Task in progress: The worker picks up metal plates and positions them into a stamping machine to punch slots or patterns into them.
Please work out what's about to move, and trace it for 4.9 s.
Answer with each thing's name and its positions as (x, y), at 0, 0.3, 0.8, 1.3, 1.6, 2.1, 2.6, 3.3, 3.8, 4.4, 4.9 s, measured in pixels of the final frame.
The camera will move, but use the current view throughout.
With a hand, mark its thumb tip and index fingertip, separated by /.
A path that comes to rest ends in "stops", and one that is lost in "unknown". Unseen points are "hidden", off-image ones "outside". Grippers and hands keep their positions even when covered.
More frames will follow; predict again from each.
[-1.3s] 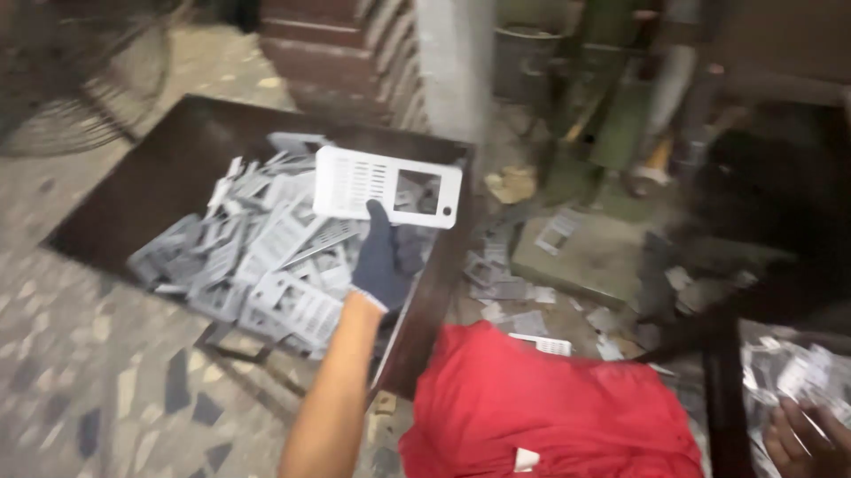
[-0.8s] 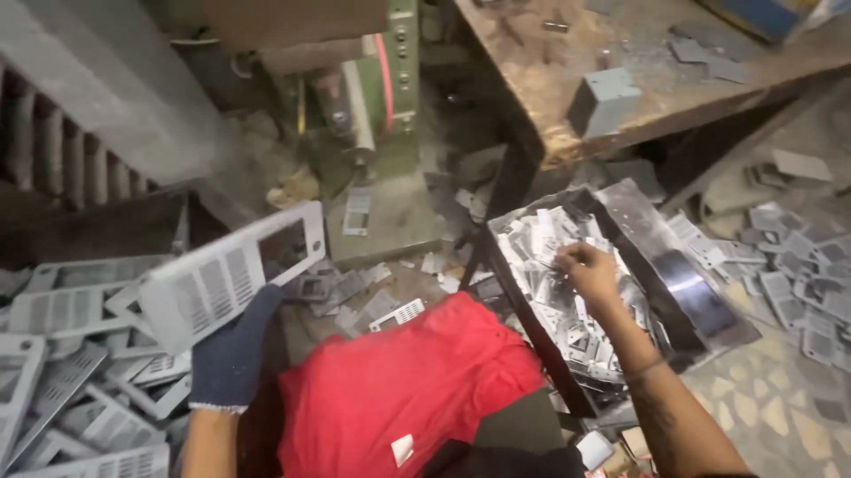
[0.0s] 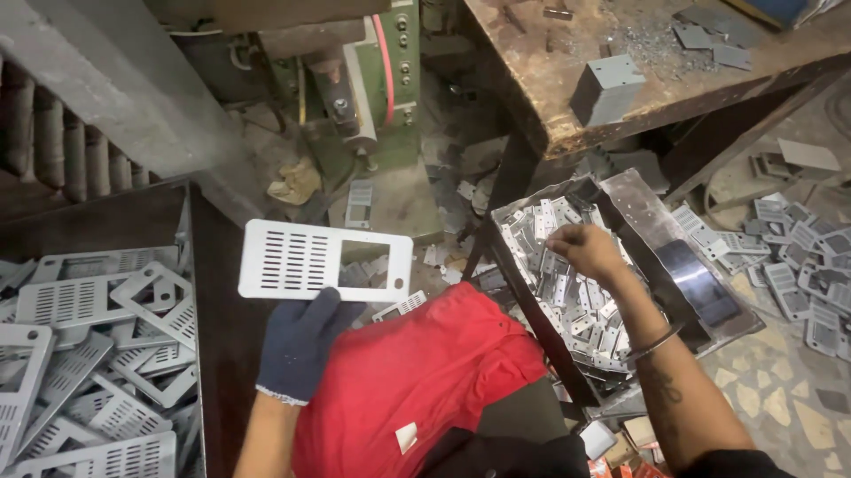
gray slotted metal plate with square cutout: (326, 262) (357, 250) (360, 244) (357, 242) (320, 231) (313, 220) (312, 212) (309, 197) (305, 85) stops
small metal bracket with holes: hidden (507, 217) (392, 265) (383, 263) (359, 241) (354, 230) (354, 222) (349, 207) (343, 95) (343, 99) hidden
left hand: (328, 291)/(334, 270) (355, 285)/(363, 269) (362, 281)/(374, 269) (354, 280)/(362, 269) (319, 267)/(325, 249) (312, 259)/(307, 240) (308, 256)/(314, 244) (303, 237)/(310, 226) (296, 111)/(303, 115) (298, 107)/(304, 104) (299, 108)/(308, 111)
right hand: (549, 245)/(552, 247) (514, 204)/(508, 200) (405, 275)/(397, 261) (393, 273)/(386, 260) (411, 244)/(414, 225) (406, 239)/(400, 239) (407, 232)/(406, 234) (412, 215)/(410, 217) (404, 97)/(405, 102) stops

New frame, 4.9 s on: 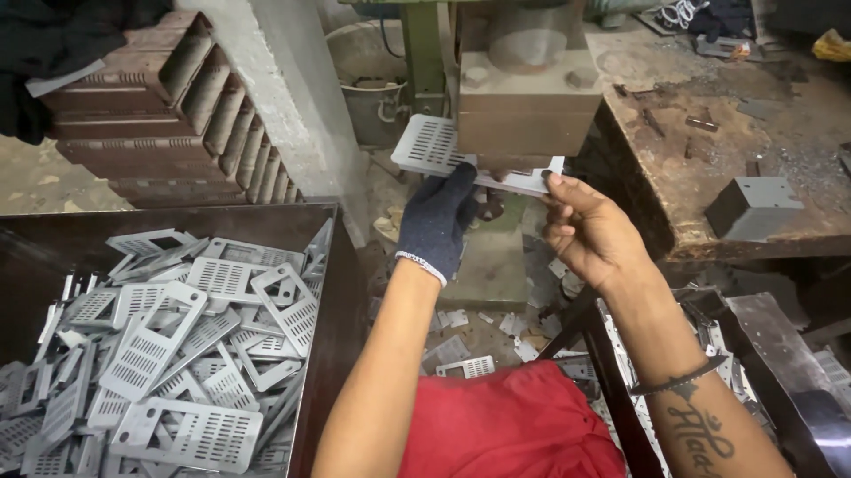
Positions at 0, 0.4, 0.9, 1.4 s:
gray slotted metal plate with square cutout: (476, 155) (478, 156) (492, 160) (494, 159)
left hand: (464, 171)/(469, 174) (427, 169)/(440, 172) (437, 173)/(446, 162) (438, 165)/(446, 166)
right hand: (559, 178)/(557, 182) (559, 180)/(558, 184) (573, 186)/(570, 186) (574, 187)/(570, 188)

